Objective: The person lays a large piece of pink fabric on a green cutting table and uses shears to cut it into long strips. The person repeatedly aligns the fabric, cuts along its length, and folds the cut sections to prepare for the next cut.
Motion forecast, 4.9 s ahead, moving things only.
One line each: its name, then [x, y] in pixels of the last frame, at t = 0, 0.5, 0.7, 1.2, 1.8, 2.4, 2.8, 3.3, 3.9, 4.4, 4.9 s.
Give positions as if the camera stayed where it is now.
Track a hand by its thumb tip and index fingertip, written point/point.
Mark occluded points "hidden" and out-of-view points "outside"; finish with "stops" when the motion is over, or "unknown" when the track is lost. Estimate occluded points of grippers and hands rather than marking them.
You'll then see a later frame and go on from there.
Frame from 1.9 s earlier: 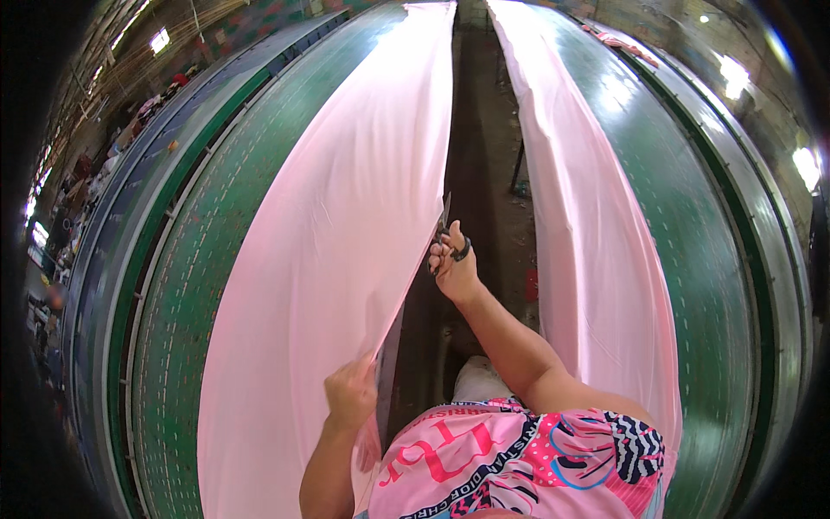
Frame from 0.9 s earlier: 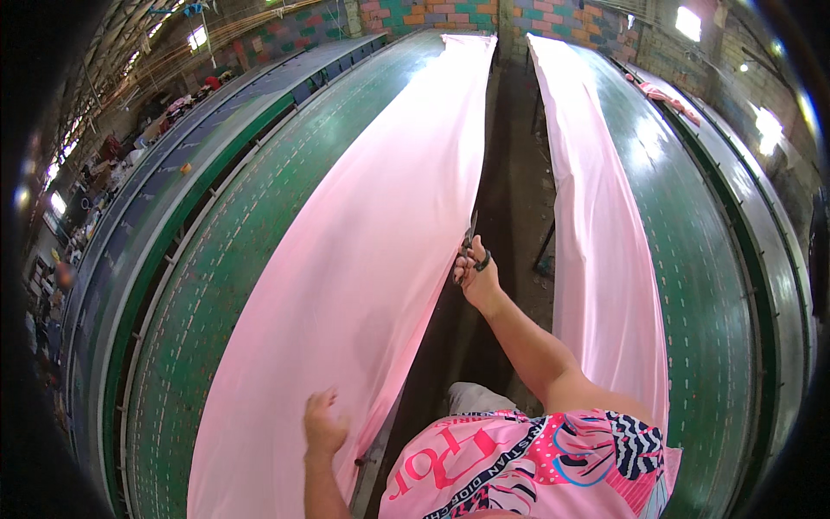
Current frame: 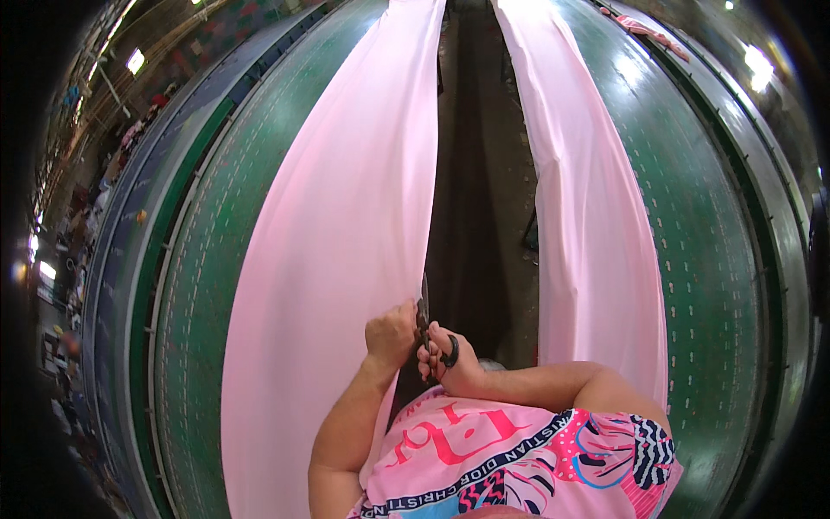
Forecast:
black-handled shears: [423, 318] [413, 307] [412, 302] [413, 298] [429, 177] [441, 93] [439, 79] [439, 94] [445, 99] [447, 81] [445, 51]
long pink fabric sheet: [340, 247] [327, 264] [327, 265] [327, 257] [326, 231] [351, 149] [364, 143] [371, 104] [390, 83] [387, 81] [397, 47]
left hand: [416, 312]/[410, 312] [407, 309]/[402, 310] [405, 307]/[403, 307] [404, 311]/[404, 311] [342, 341]/[345, 332] [296, 366]/[295, 369] [312, 351]/[313, 355] [404, 164]/[393, 149] [440, 112]/[437, 110] [428, 105]/[428, 104] [382, 118]/[383, 118]
right hand: [435, 323]/[424, 341] [425, 313]/[416, 330] [423, 314]/[417, 331] [427, 299]/[417, 317] [441, 167]/[431, 187] [449, 82]/[438, 95] [446, 70]/[437, 84] [447, 91]/[443, 104] [449, 97]/[445, 109] [452, 74]/[447, 86] [451, 44]/[445, 56]

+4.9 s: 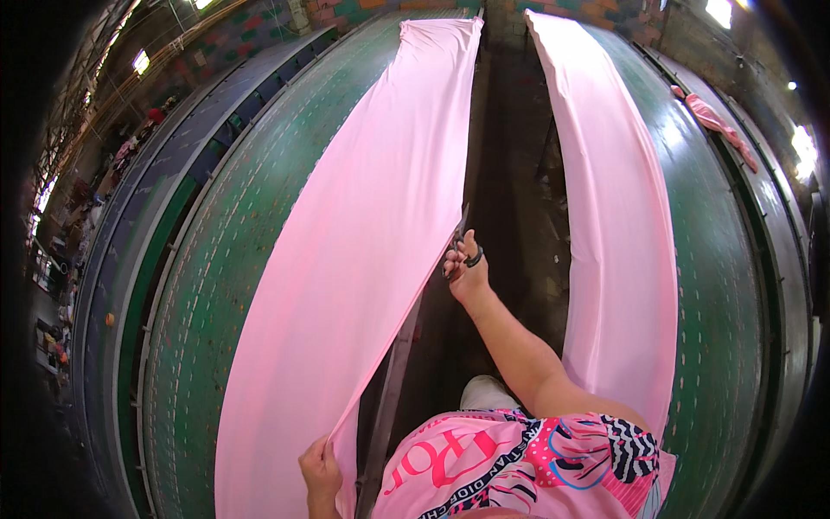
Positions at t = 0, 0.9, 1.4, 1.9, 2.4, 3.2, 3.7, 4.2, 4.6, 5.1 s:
black-handled shears: [459, 237] [470, 153] [465, 173] [467, 178] [475, 151] [482, 76] [482, 70] [480, 82] [481, 84] [481, 68]
long pink fabric sheet: [359, 259] [380, 188] [397, 149] [402, 148] [409, 140] [426, 79] [427, 85] [436, 72] stops
left hand: [330, 443]/[332, 436] [333, 357]/[328, 348] [455, 204]/[451, 184] [459, 186]/[457, 185] [453, 182]/[453, 179] [370, 200]/[366, 211] [402, 170]/[398, 164] [473, 93]/[470, 86] [477, 93]/[475, 94] [470, 85]/[470, 86]
right hand: [472, 229]/[459, 242] [477, 147]/[470, 163] [473, 172]/[467, 188] [475, 177]/[470, 194] [484, 147]/[474, 163] [490, 70]/[480, 79] [486, 65]/[481, 76] [485, 80]/[482, 89] [486, 81]/[483, 91] [487, 66]/[485, 76]

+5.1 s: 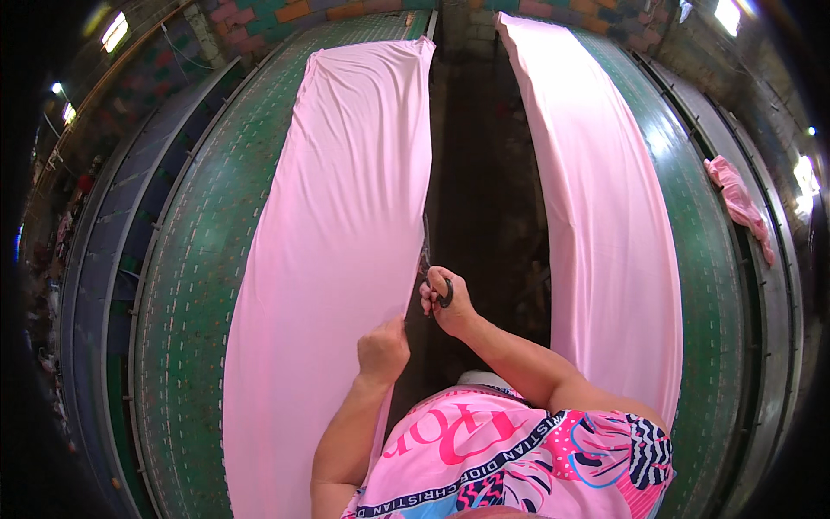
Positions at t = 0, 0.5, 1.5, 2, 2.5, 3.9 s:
black-handled shears: [425, 263] [425, 222] [438, 149] [436, 156] [442, 130] [428, 93]
long pink fabric sheet: [335, 266] [340, 226] [350, 186] [362, 151] [367, 133] [362, 104]
left hand: [401, 327]/[402, 321] [367, 343]/[368, 338] [403, 238]/[395, 215] [423, 171]/[421, 161] [417, 164]/[417, 157] [361, 169]/[363, 164]
right hand: [437, 262]/[434, 282] [435, 219]/[429, 239] [444, 143]/[439, 158] [449, 153]/[432, 167] [450, 130]/[442, 143] [434, 90]/[429, 100]

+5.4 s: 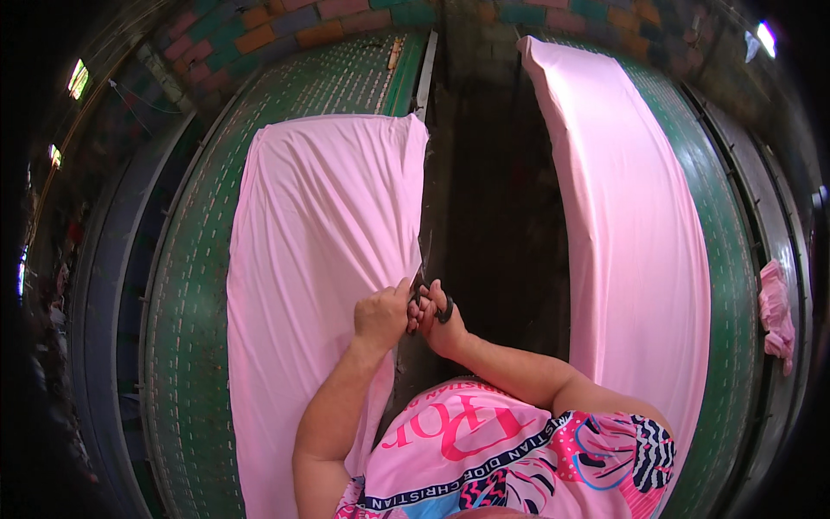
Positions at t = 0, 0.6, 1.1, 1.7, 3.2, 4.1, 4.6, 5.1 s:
black-handled shears: [419, 283] [428, 244] [415, 208] [419, 180] [322, 118] [369, 228] [371, 227] [390, 222]
long pink fabric sheet: [318, 279] [306, 274] [351, 167] [343, 165] [274, 186] [288, 306] [272, 266] [293, 234]
left hand: [407, 299]/[404, 289] [403, 295]/[405, 286] [380, 285]/[383, 268] [372, 294]/[374, 274] [289, 299]/[285, 294] [369, 391]/[360, 375] [369, 234]/[355, 226] [386, 242]/[381, 227]
right hand: [438, 280]/[418, 294] [441, 240]/[425, 258] [432, 200]/[418, 220] [425, 177]/[419, 198] [326, 106]/[319, 124] [370, 216]/[377, 238] [382, 219]/[379, 241] [401, 218]/[398, 238]

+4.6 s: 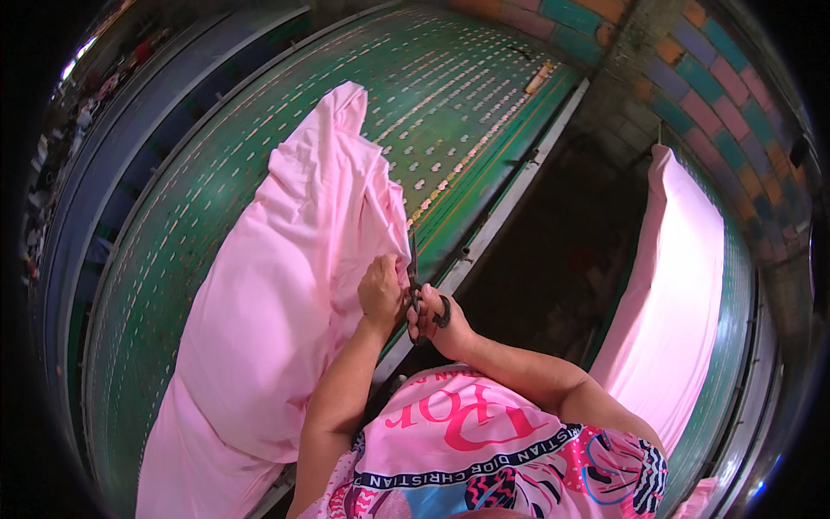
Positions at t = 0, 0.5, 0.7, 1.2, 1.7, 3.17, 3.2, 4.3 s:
black-handled shears: [414, 282] [436, 284] [448, 285] [487, 276] [618, 260] [717, 216] [719, 219] [696, 209]
long pink fabric sheet: [276, 305] [294, 287] [296, 293] [300, 303] [322, 267] hidden hidden [269, 440]
left hand: [406, 276]/[397, 259] [418, 299]/[423, 280] [415, 323]/[423, 303] [407, 375]/[415, 357] [408, 353]/[418, 344] [622, 130]/[625, 128] [627, 133]/[629, 131] [637, 172]/[640, 188]
right hand: [430, 284]/[413, 298] [449, 293]/[433, 304] [463, 290]/[445, 305] [508, 276]/[485, 285] [627, 259]/[611, 257] [711, 210]/[714, 218] [712, 211]/[716, 220] [695, 201]/[695, 217]

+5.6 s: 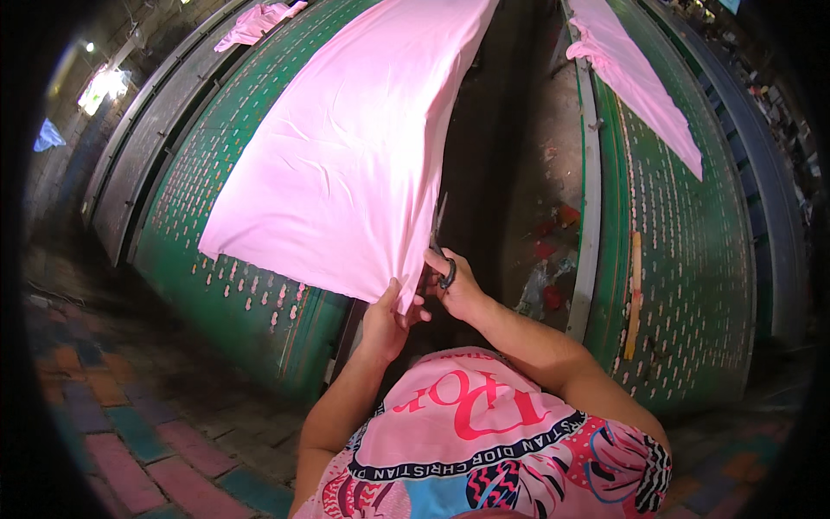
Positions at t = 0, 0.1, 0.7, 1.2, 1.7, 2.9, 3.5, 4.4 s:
black-handled shears: [434, 241] [428, 245] [443, 259] [429, 294] [439, 291] [427, 343] [433, 331] [437, 333]
long pink fabric sheet: [363, 136] [357, 146] [363, 151] [353, 166] [350, 159] [341, 153] [339, 151] [342, 161]
left hand: [390, 279]/[416, 285] [394, 284]/[418, 291] [394, 288]/[397, 281] [394, 297]/[401, 306] [406, 292]/[414, 291] [420, 254]/[420, 269] [429, 275]/[427, 288] [426, 291]/[424, 303]
right hand: [427, 254]/[422, 256] [418, 260]/[417, 255] [427, 280]/[432, 268] [414, 301]/[414, 298] [425, 312]/[430, 297] [427, 377]/[423, 347] [448, 350]/[423, 333] [464, 343]/[419, 341]

